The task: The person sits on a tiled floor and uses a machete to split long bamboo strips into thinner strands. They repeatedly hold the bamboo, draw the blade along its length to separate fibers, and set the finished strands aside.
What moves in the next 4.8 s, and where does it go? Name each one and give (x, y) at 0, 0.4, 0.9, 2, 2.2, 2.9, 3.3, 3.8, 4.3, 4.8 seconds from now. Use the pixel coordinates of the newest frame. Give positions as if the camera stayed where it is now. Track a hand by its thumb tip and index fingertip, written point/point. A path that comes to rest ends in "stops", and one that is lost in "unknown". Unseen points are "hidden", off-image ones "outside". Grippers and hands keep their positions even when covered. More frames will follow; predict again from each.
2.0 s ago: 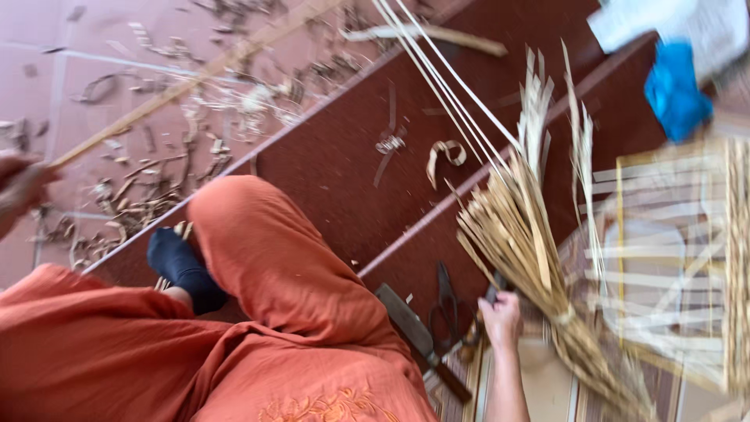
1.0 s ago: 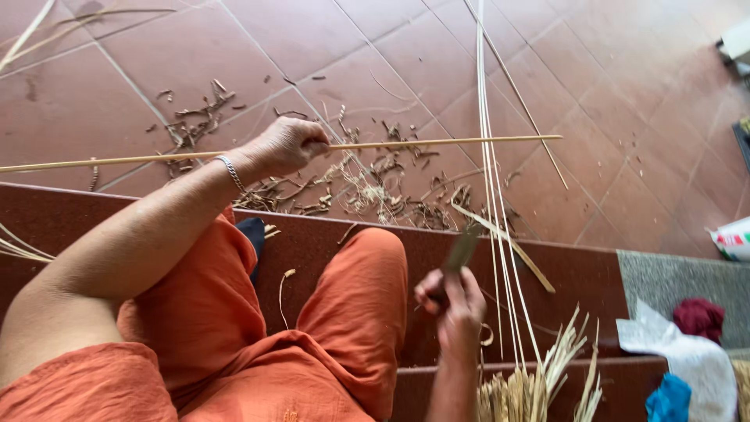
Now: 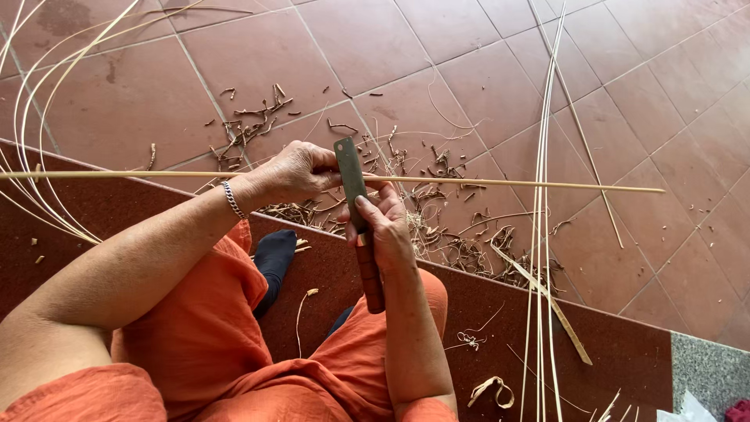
wooden-handled machete: (360, 225) (382, 221) (418, 220) (393, 217) (419, 219) (467, 227) (378, 216) (416, 212) (381, 214) (396, 211)
long bamboo strip: (328, 177) (332, 178) (314, 173) (267, 167) (263, 166) (250, 150) (279, 169) (297, 172) (299, 174) (304, 175)
left hand: (344, 181)/(350, 175) (332, 183)/(335, 182) (287, 169)/(288, 177) (312, 177)/(316, 177) (294, 174)/(295, 175) (270, 153)/(270, 155) (334, 165)/(340, 162) (302, 178)/(303, 182) (306, 179)/(311, 180) (308, 179)/(310, 181)
right hand: (361, 197)/(360, 180) (390, 196)/(389, 180) (430, 194)/(428, 185) (403, 190)/(404, 181) (434, 194)/(436, 190) (495, 206)/(493, 201) (387, 188)/(384, 164) (431, 182)/(426, 172) (388, 187)/(388, 166) (406, 183)/(407, 173)

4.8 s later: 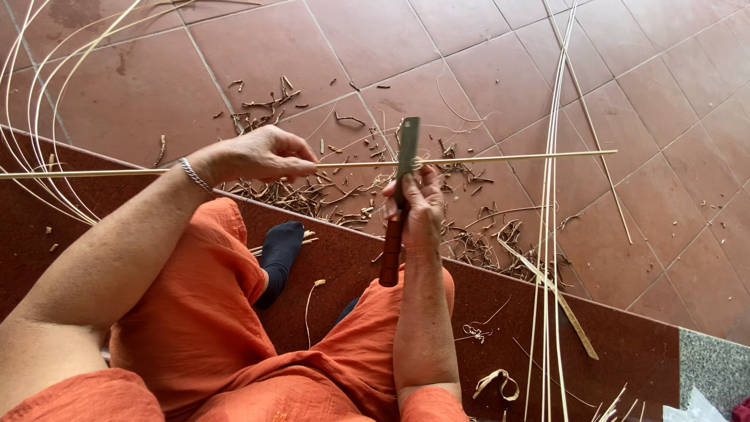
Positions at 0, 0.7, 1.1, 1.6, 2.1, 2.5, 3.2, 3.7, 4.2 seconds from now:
wooden-handled machete: (400, 202) (393, 202) (348, 212) (393, 207) (387, 208) (408, 208) (366, 205) (422, 206) (357, 211)
long bamboo strip: (307, 165) (285, 169) (290, 170) (282, 169) (293, 170) (289, 168) (260, 174) (237, 167) (226, 162)
left hand: (311, 169)/(314, 171) (323, 168)/(326, 172) (327, 167)/(332, 167) (304, 168)/(310, 172) (283, 168)/(288, 174) (284, 167)/(287, 172) (334, 171)/(339, 174) (307, 165)/(313, 168) (328, 157)/(330, 157)
right hand: (409, 173)/(411, 163) (403, 177)/(397, 178) (349, 188)/(349, 164) (400, 179)/(393, 173) (398, 184)/(390, 180) (420, 180)/(412, 181) (373, 184)/(364, 174) (442, 181)/(437, 164) (362, 183)/(372, 149)

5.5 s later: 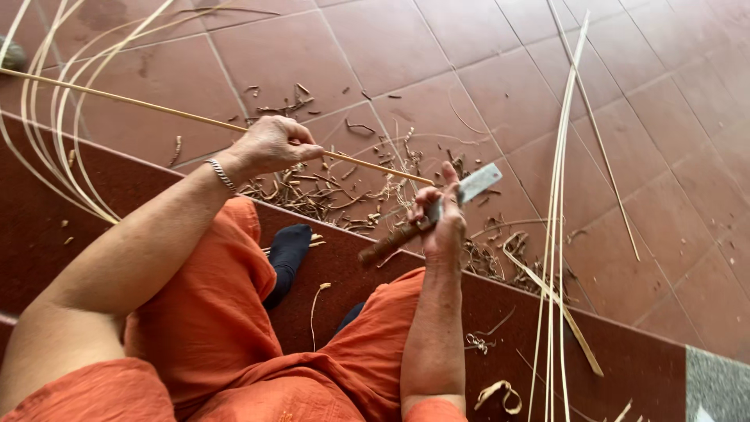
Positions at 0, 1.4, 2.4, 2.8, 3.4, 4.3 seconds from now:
wooden-handled machete: (431, 215) (399, 225) (390, 221) (393, 220) (387, 220) (389, 215)
long bamboo strip: (223, 125) (193, 127) (176, 113) (174, 117) (177, 131) (177, 130)
left hand: (321, 154)/(314, 152) (368, 167)/(374, 166) (375, 180)/(374, 174) (375, 178)/(375, 174) (372, 182)/(369, 179) (372, 184)/(375, 177)
right hand: (456, 186)/(443, 169) (403, 188)/(399, 171) (414, 199)/(386, 171) (418, 199)/(387, 173) (410, 200)/(382, 176) (419, 194)/(388, 171)

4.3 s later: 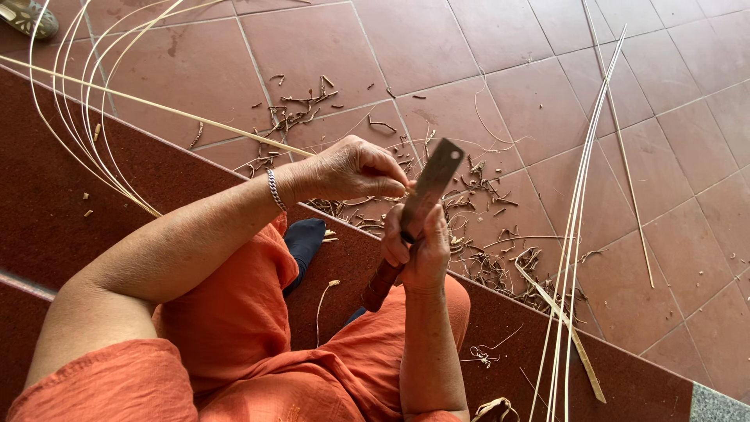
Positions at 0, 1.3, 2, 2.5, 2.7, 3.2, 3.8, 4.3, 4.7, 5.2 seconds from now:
wooden-handled machete: (411, 225) (435, 226) (408, 226) (419, 230) (413, 229) (439, 228) (398, 228) (416, 231) (401, 228) (441, 228)
long bamboo strip: (211, 122) (243, 132) (252, 143) (286, 154) (287, 158) (311, 152) (328, 170) (367, 178) (376, 186) (387, 173)
left hand: (397, 192)/(400, 186) (389, 186)/(389, 186) (395, 193)/(394, 192) (389, 195)/(390, 193) (391, 198)/(388, 196) (378, 182)/(379, 182) (390, 199)/(390, 196) (372, 186)/(370, 187) (385, 196)/(389, 191) (375, 182)/(381, 175)
right hand: (444, 208)/(415, 181) (473, 213)/(423, 179) (444, 209)/(402, 178) (451, 214)/(399, 186) (446, 214)/(401, 185) (473, 212)/(432, 179) (429, 211)/(394, 178) (452, 212)/(399, 185) (430, 210)/(389, 179) (469, 211)/(430, 180)

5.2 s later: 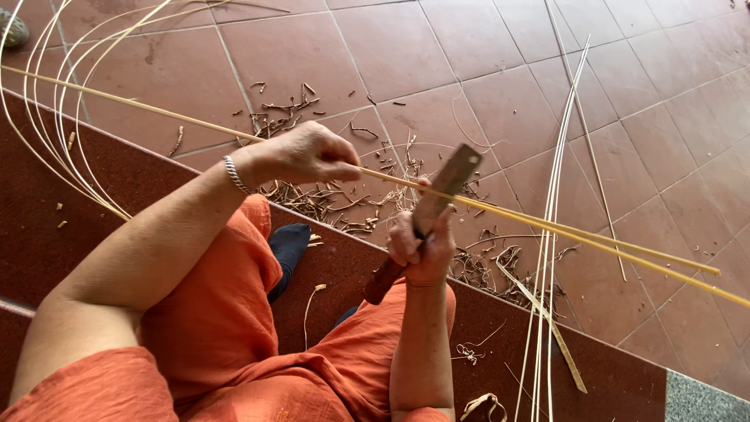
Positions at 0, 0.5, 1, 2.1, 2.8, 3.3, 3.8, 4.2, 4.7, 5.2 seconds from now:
wooden-handled machete: (422, 224) (389, 225) (420, 224) (408, 223) (467, 232) (461, 237) (416, 235) (424, 242) (496, 260) (489, 265)
long bamboo strip: (369, 172) (370, 186) (375, 172) (371, 177) (381, 139) (400, 178) (374, 204) (376, 201) (337, 225) (359, 251)
left hand: (357, 181)/(363, 175) (366, 193)/(380, 168) (349, 174)/(351, 168) (351, 176)/(351, 175) (336, 143)/(332, 142) (346, 175)/(340, 175) (363, 208)/(361, 198) (442, 209)/(437, 193) (336, 224)/(339, 223) (359, 249)/(364, 240)
right hand: (449, 207)/(410, 178) (415, 205)/(375, 176) (450, 205)/(410, 177) (439, 202)/(394, 176) (507, 225)/(487, 192) (505, 227)/(483, 195) (436, 208)/(408, 197) (442, 210)/(421, 212) (524, 244)/(494, 229) (519, 251)/(489, 237)

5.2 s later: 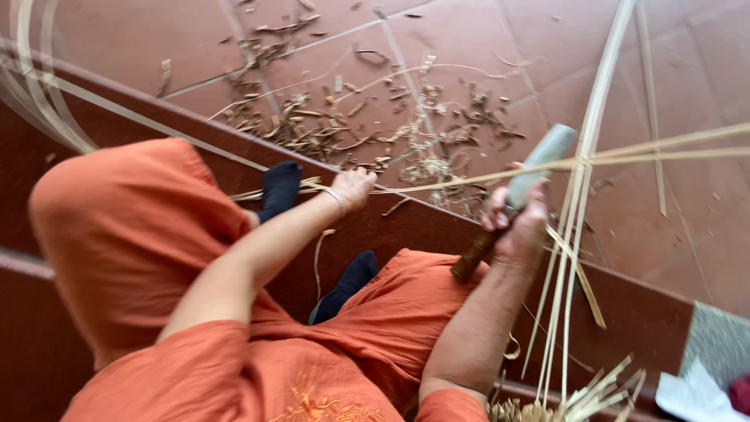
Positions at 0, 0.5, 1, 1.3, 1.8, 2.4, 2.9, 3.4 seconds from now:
wooden-handled machete: (513, 202) (488, 242) (501, 214) (499, 215) (506, 218) (460, 206) (373, 207) (478, 232)
long bamboo strip: (369, 191) (550, 179) (502, 179) (447, 173) (393, 171) (378, 176) (377, 179) (416, 193)
left hand: (369, 188)/(374, 178) (577, 166)/(566, 159) (488, 126)/(485, 131) (421, 75)/(425, 85) (256, 6)/(266, 16) outside/(261, 3) outside (413, 103)/(412, 92)
right hand: (550, 184)/(514, 169) (518, 198)/(508, 194) (541, 194)/(508, 178) (538, 194)/(508, 181) (541, 200)/(514, 187) (490, 187)/(459, 174) (385, 177)/(377, 178) (497, 199)/(486, 204)

